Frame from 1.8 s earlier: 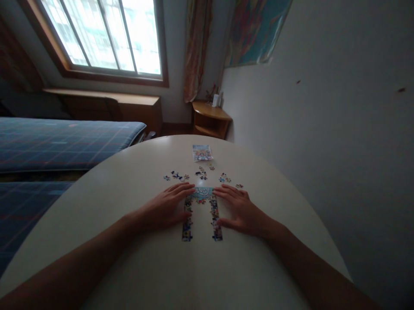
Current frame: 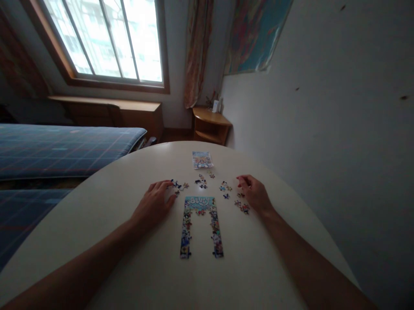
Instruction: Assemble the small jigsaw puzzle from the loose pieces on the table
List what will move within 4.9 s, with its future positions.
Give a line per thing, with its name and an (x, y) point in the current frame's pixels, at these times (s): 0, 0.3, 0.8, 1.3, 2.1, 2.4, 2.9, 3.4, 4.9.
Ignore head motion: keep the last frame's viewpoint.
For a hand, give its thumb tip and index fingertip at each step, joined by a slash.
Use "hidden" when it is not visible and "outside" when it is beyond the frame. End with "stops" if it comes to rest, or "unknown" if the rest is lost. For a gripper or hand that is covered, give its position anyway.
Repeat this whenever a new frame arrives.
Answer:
blue and white puzzle piece: (165, 187) (165, 187) (165, 187) (165, 187) (165, 187) (165, 187) (165, 187) hidden (178, 193)
left hand: (174, 194)/(174, 185) (174, 194)/(173, 185) (175, 194)/(175, 193) (176, 195)/(177, 195) (177, 194)/(181, 194) (191, 206)/(195, 204) (189, 204)/(191, 203) (166, 189)/(166, 184) (177, 192)/(179, 193)
right hand: (240, 177)/(237, 179) (240, 177)/(237, 179) (240, 178)/(237, 179) (237, 180)/(234, 181) (228, 186)/(227, 186) (204, 211)/(202, 201) (206, 212)/(205, 208) (234, 183)/(233, 180) (235, 186)/(234, 184)

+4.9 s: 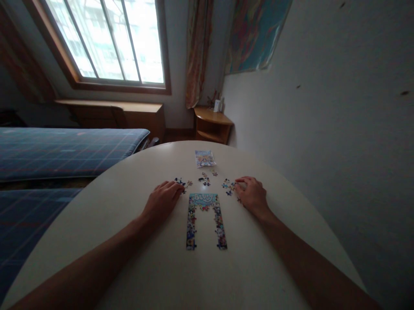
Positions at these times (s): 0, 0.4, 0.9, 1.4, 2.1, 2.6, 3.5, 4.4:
blue and white puzzle piece: (182, 190) (190, 193) (202, 207) (217, 192) (219, 191) (218, 190) (215, 186) (215, 186)
yellow-green puzzle piece: hidden hidden hidden hidden hidden hidden (215, 175) (246, 182)
left hand: (181, 189)/(184, 190) (187, 191)/(188, 191) (199, 205)/(199, 205) (199, 208)/(202, 204) (199, 214)/(206, 207) (200, 217)/(209, 209) stops
right hand: (237, 184)/(236, 182) (224, 187)/(221, 182) (206, 210)/(205, 207) (217, 193)/(216, 193) (220, 192)/(218, 191) (219, 190)/(220, 191) (216, 178)/(214, 180) (247, 182)/(247, 185)

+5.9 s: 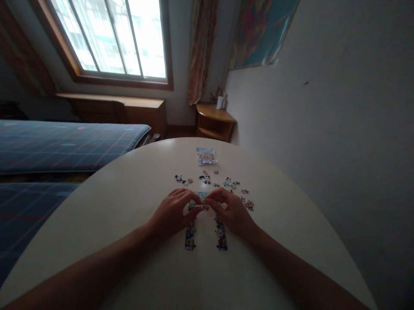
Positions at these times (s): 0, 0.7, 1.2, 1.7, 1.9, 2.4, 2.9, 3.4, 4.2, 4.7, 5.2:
yellow-green puzzle piece: (204, 200) (202, 202) (201, 204) (201, 203) (200, 204) (200, 209) stops
left hand: (200, 208)/(199, 204) (199, 204)/(198, 201) (199, 205)/(200, 202) (197, 203)/(198, 202) (197, 203)/(198, 203) (198, 211)/(198, 213) (197, 213)/(198, 214) (195, 213)/(198, 214) (187, 219)/(198, 198) (189, 221)/(198, 200) (190, 226)/(199, 200)
right hand: (206, 201)/(208, 200) (206, 206)/(204, 200) (206, 209)/(203, 199) (206, 212)/(202, 204) (206, 213)/(202, 208) (206, 213)/(202, 208) (206, 213)/(202, 209) (206, 213)/(201, 210) (206, 213)/(199, 211) (204, 223)/(197, 215) (204, 228)/(196, 216)

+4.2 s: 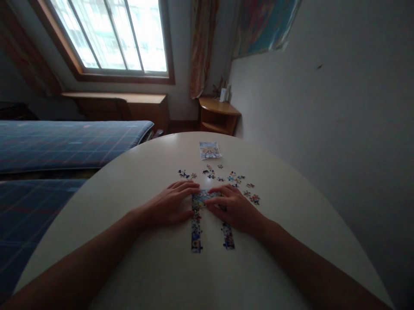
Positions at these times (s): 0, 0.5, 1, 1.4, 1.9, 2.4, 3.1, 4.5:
left hand: (191, 213)/(202, 192) (194, 215)/(203, 194) (195, 219)/(203, 194) (196, 221)/(204, 193) (196, 220)/(205, 195) (196, 216)/(204, 194) (187, 190)/(189, 178) (183, 186)/(187, 185)
right hand: (210, 207)/(204, 205) (209, 217)/(201, 209) (209, 222)/(200, 209) (220, 202)/(210, 200) (231, 184)/(227, 181) (248, 175)/(244, 171) (242, 177)/(239, 174) (242, 177)/(239, 175)

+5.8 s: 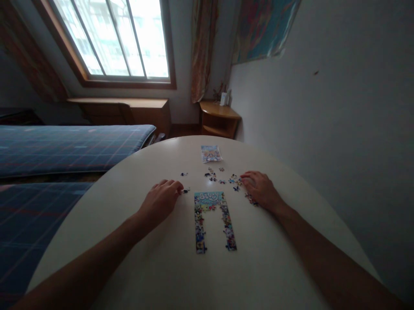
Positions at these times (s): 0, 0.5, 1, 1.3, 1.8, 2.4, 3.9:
pinkish-orange puzzle piece: hidden (179, 193) (180, 193) (180, 192) (178, 194) (206, 203) (211, 211)
left hand: (177, 192)/(182, 192) (179, 193)/(178, 192) (179, 194)/(180, 194) (179, 193)/(181, 192) (177, 196)/(179, 194) (203, 201)/(204, 200) (205, 212)/(213, 206)
right hand: (244, 179)/(241, 178) (243, 179)/(240, 178) (243, 179)/(240, 177) (243, 179)/(240, 178) (243, 179)/(240, 177) (236, 178)/(235, 181) (216, 216)/(215, 213)

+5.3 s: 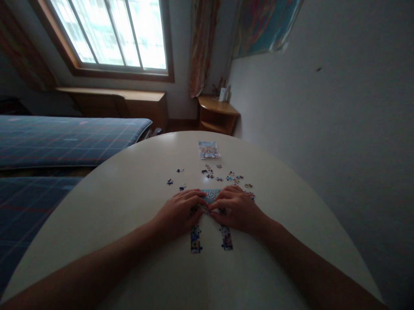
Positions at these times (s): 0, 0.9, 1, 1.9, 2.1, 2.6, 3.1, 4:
left hand: (201, 211)/(207, 206) (200, 211)/(207, 206) (199, 211)/(207, 206) (201, 213)/(211, 209) (202, 211)/(211, 209) (201, 211)/(210, 208) (185, 190)/(186, 187) (180, 188)/(186, 185)
right hand: (212, 213)/(209, 211) (211, 213)/(209, 212) (211, 213)/(210, 212) (229, 185)/(225, 183) (231, 183)/(228, 177) (232, 182)/(229, 177) (244, 178)/(238, 173) (246, 177)/(239, 173)

